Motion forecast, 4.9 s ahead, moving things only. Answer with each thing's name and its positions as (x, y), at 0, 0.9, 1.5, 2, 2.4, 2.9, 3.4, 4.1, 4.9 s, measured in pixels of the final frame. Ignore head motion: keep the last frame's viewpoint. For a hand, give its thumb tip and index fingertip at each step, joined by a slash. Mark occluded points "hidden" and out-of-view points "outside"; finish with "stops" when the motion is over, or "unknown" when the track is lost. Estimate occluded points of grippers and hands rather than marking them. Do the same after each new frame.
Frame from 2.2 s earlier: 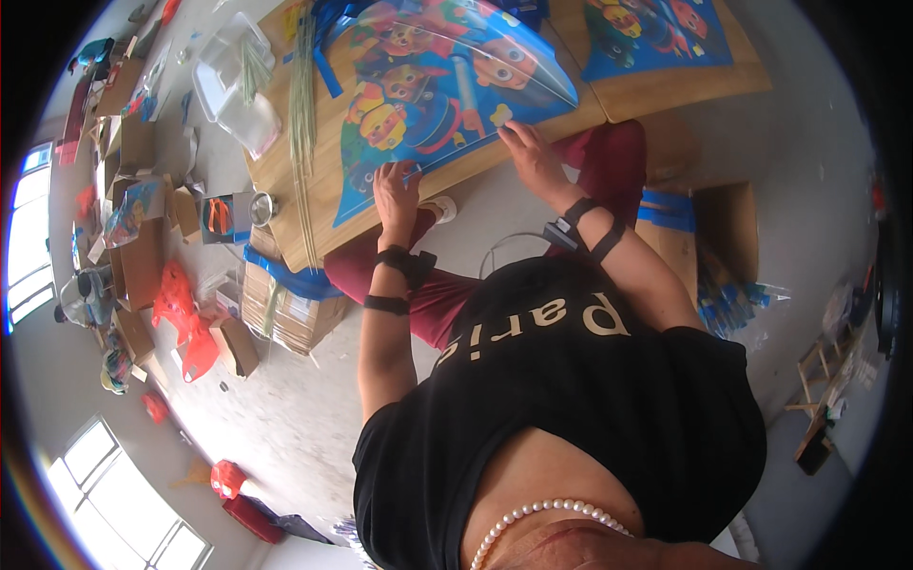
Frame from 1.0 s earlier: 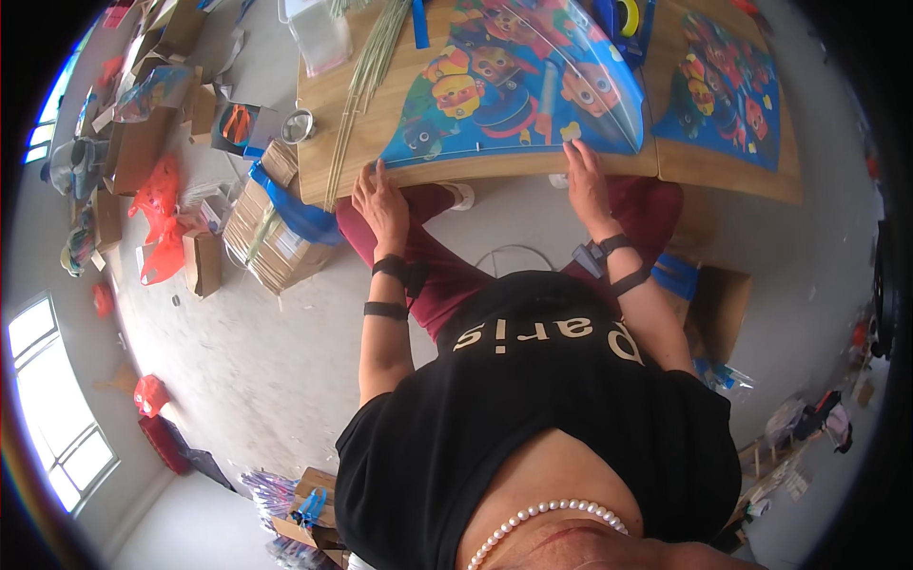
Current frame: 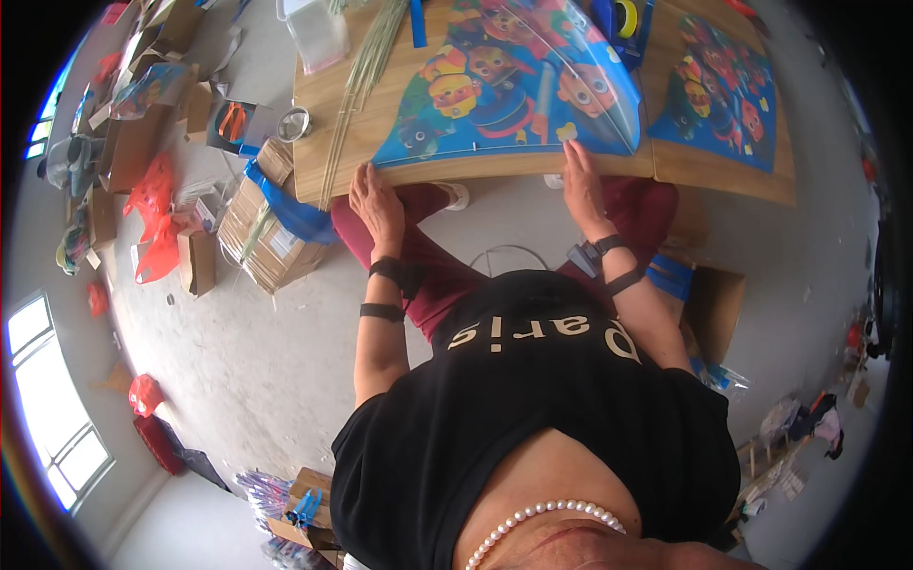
left hand: (385, 182)/(370, 163) (387, 182)/(375, 163) (384, 183)/(372, 163) (384, 184)/(374, 162) (449, 133)/(447, 104) (619, 68)/(622, 69) (624, 60)/(629, 67) (611, 53)/(613, 60) (523, 29)/(525, 28)

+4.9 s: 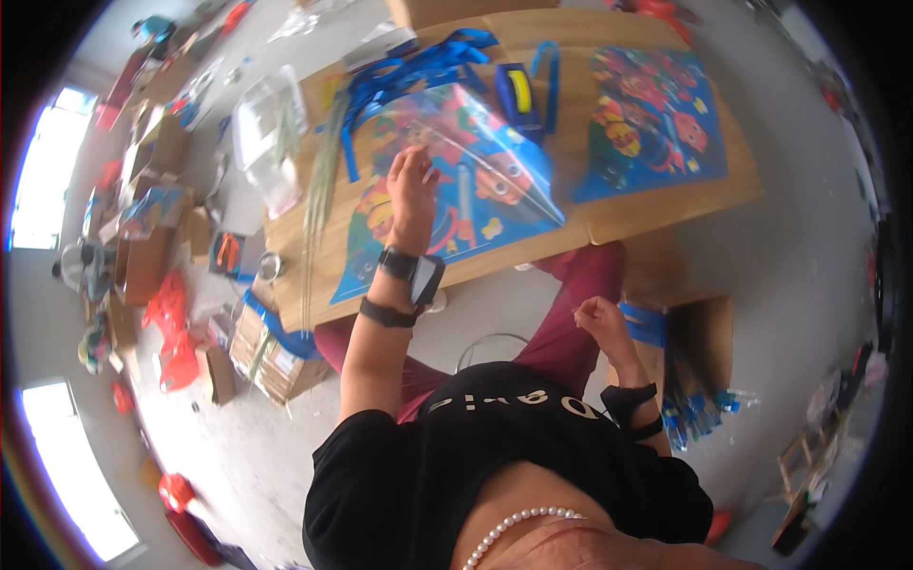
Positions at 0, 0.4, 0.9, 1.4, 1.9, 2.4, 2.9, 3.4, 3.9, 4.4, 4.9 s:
left hand: (420, 153)/(421, 150) (305, 281)/(301, 274) (303, 318)/(301, 298) (309, 325)/(311, 314) (319, 307)/(325, 303) (323, 306)/(326, 303) (330, 302)/(328, 297) (332, 298)/(330, 296) (337, 295)/(335, 294) (342, 295)/(332, 297) (345, 293)/(334, 298)
right hand: (577, 316)/(579, 313) (513, 324)/(512, 313) (520, 304)/(521, 298) (528, 298)/(528, 292) (520, 257)/(518, 257) (504, 240)/(506, 242) (505, 237)/(507, 236) (510, 234)/(513, 232) (507, 233)/(511, 230) (511, 233)/(517, 217) (511, 233)/(517, 219)

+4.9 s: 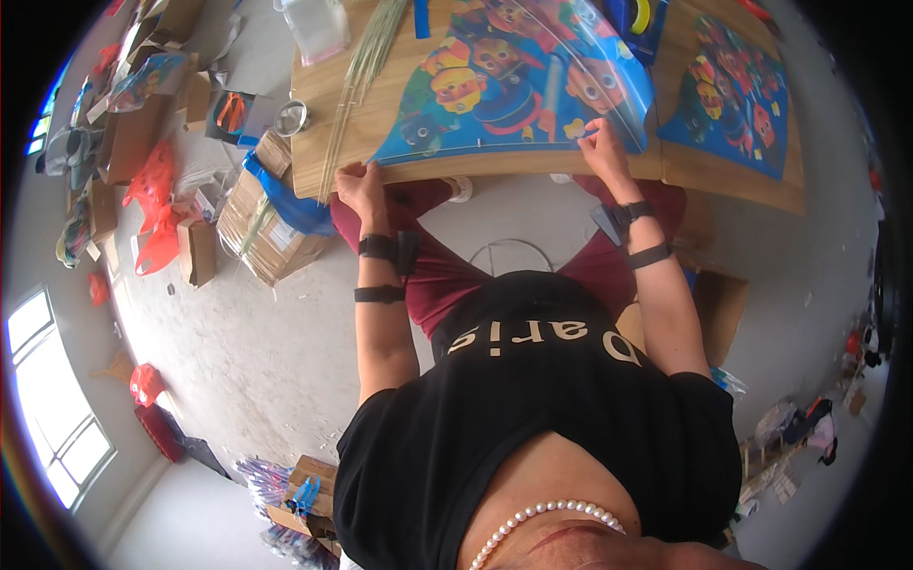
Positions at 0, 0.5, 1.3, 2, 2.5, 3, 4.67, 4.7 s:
left hand: (373, 162)/(358, 167) (371, 162)/(356, 165) (370, 159)/(357, 163) (369, 159)/(354, 162) (370, 161)/(354, 162) (366, 166)/(351, 152) (406, 189)/(382, 153) (406, 189)/(382, 153)

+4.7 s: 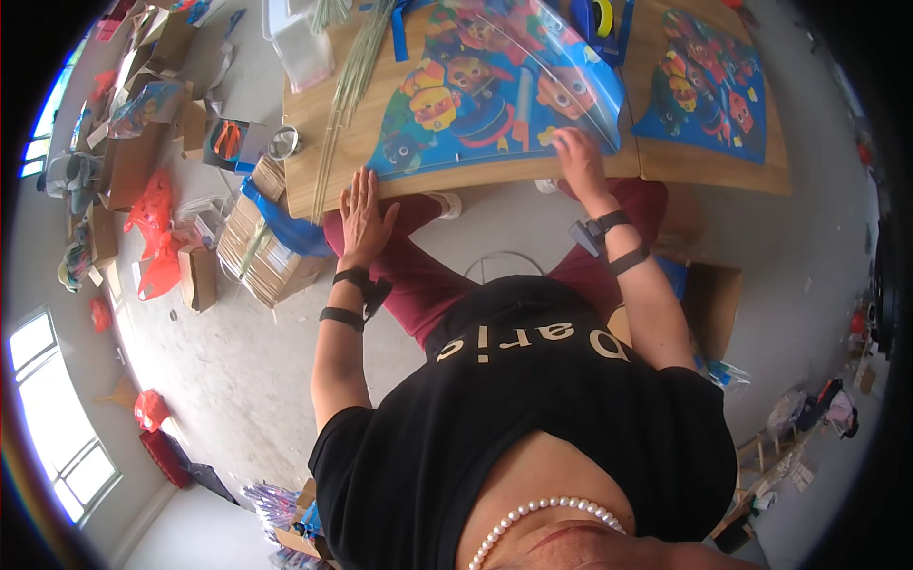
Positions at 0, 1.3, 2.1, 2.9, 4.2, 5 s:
left hand: (395, 205)/(372, 171) (370, 211)/(372, 181) (402, 206)/(374, 179) (410, 210)/(374, 179) (404, 213)/(370, 184) (470, 199)/(462, 168)
right hand: (557, 144)/(556, 132) (582, 173)/(571, 154) (543, 184)/(552, 145) (608, 49)/(607, 52) (639, 69)/(633, 70) (491, 148)/(479, 160)

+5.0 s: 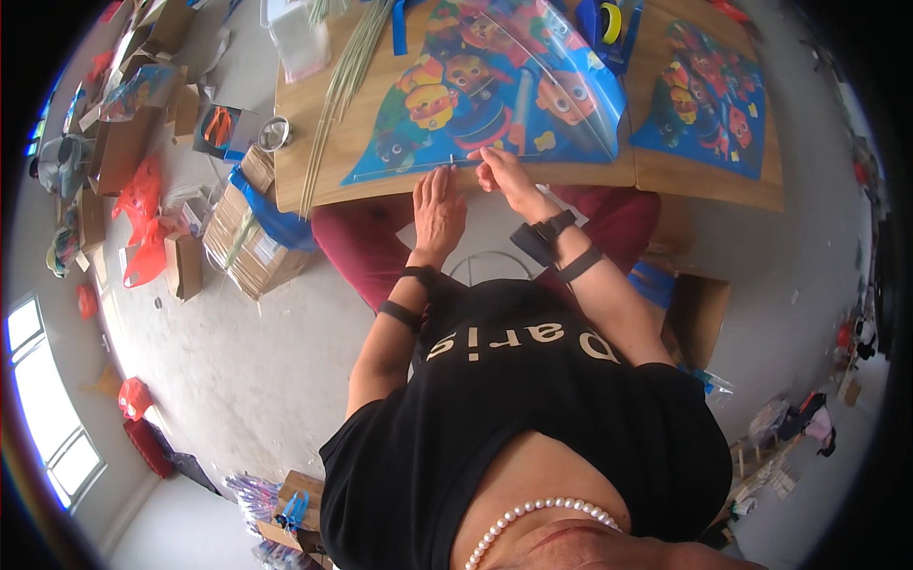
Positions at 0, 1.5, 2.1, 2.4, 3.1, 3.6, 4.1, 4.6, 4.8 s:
right hand: (484, 149)/(471, 160) (476, 152)/(463, 162) (460, 156)/(470, 142) (456, 151)/(471, 140) (497, 122)/(493, 115) (622, 57)/(622, 59) (619, 56)/(616, 58) (649, 90)/(651, 91) (625, 58)/(621, 56)

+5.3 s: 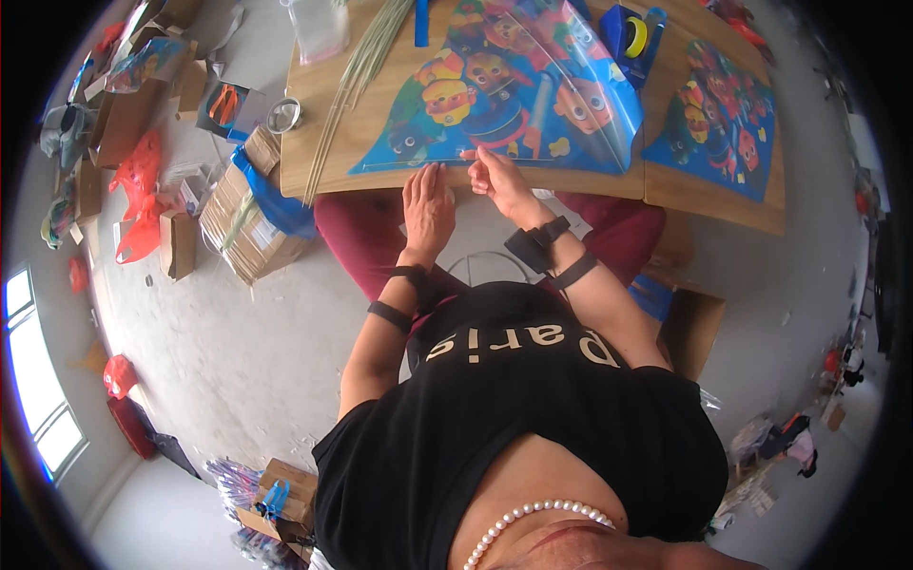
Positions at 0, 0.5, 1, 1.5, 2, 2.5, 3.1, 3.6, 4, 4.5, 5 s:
blue cartoon-printed kite with thin spars: (508, 84) (508, 84) (508, 84) (508, 84) (508, 84) (508, 84) (501, 106) (475, 107) (501, 113) (501, 102) (450, 83)
right hand: (481, 147)/(464, 158) (478, 149)/(460, 160) (474, 150)/(458, 161) (473, 153)/(457, 161) (469, 145)/(478, 136) (448, 150)/(466, 145) (488, 189)/(493, 186) (555, 170)/(558, 154) (549, 179)/(559, 155) (596, 156)/(563, 155) (574, 141)/(581, 126)

